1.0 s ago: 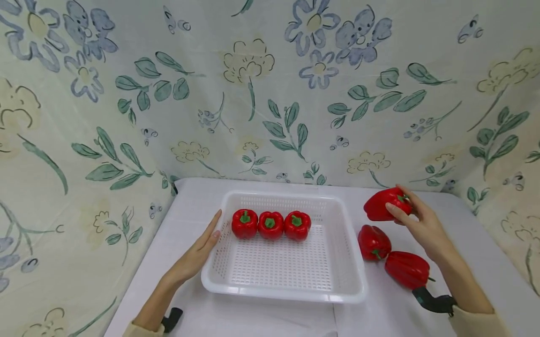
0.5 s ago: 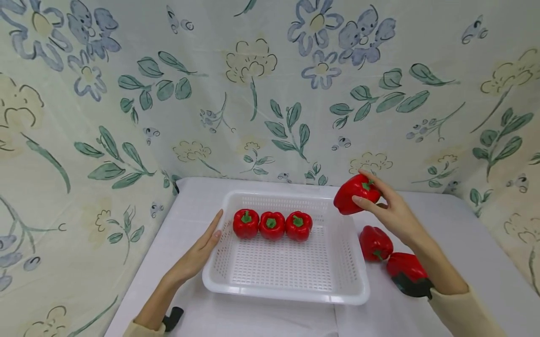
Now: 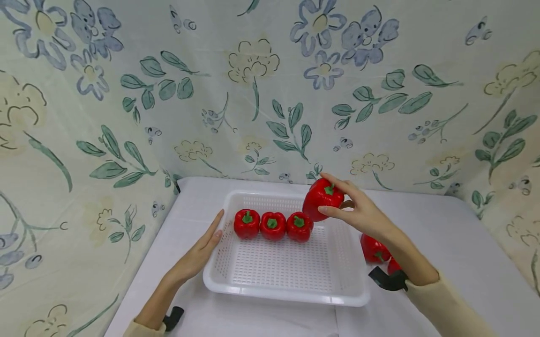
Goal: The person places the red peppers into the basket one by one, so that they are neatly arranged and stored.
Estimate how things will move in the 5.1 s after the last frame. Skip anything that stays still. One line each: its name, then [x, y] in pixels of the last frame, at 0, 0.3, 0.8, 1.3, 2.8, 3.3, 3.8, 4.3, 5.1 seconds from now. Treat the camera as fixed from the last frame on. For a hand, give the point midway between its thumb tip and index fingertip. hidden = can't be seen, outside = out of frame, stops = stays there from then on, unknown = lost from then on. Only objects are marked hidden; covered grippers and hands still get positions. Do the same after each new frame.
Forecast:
red bell pepper: [322, 199] [308, 203] [283, 215] [264, 232] [243, 251] [240, 252] stops
right hand: [327, 191] [310, 196] [282, 210] [261, 228] [240, 254] [240, 254] [238, 254] [240, 255] [264, 233]

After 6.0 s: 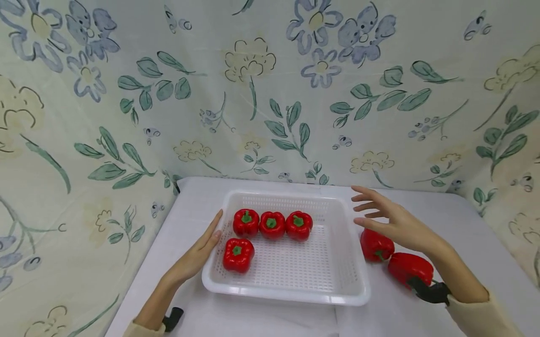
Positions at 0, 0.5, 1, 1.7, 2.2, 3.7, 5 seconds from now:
red bell pepper: [376, 244] [376, 244] [376, 244] [377, 243] [376, 241] [374, 217] [357, 195]
right hand: [358, 205] [392, 224] [393, 232] [384, 245] [381, 242] [376, 216] [365, 190]

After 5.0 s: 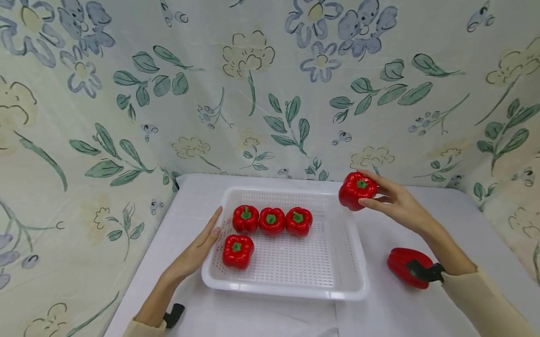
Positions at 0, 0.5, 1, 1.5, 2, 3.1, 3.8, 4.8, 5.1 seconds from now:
red bell pepper: [357, 191] [333, 200] [310, 215] [292, 229] [277, 237] [268, 252] stops
right hand: [365, 186] [339, 196] [315, 213] [294, 227] [279, 236] [271, 250] [272, 250] [274, 249] [280, 242]

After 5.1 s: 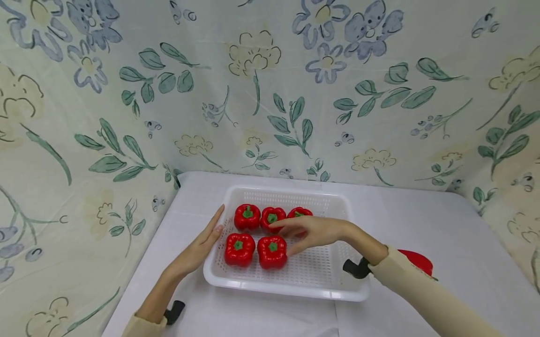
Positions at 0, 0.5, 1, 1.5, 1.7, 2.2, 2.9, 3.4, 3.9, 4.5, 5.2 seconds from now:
red bell pepper: [413, 265] [413, 265] [413, 265] [413, 265] [413, 265] [413, 265] [417, 263] [407, 259] [402, 250] [402, 239] [378, 229]
right hand: [282, 241] [307, 221] [358, 213] [407, 229] [418, 237] [419, 259] [416, 260] [408, 254] [405, 243] [405, 232] [376, 219]

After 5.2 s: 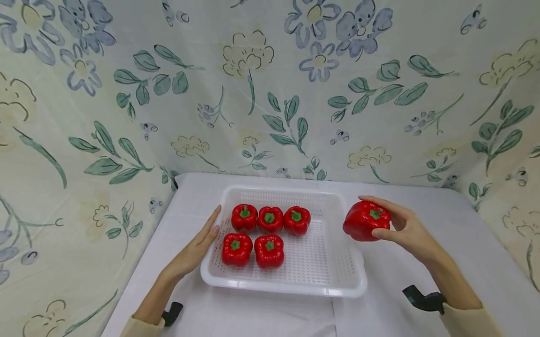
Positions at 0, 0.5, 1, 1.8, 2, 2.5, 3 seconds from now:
red bell pepper: [366, 222] [332, 231] [315, 236] [304, 247] [303, 248] [298, 247] [299, 245]
right hand: [370, 215] [332, 228] [315, 234] [303, 248] [302, 249] [298, 248] [298, 247]

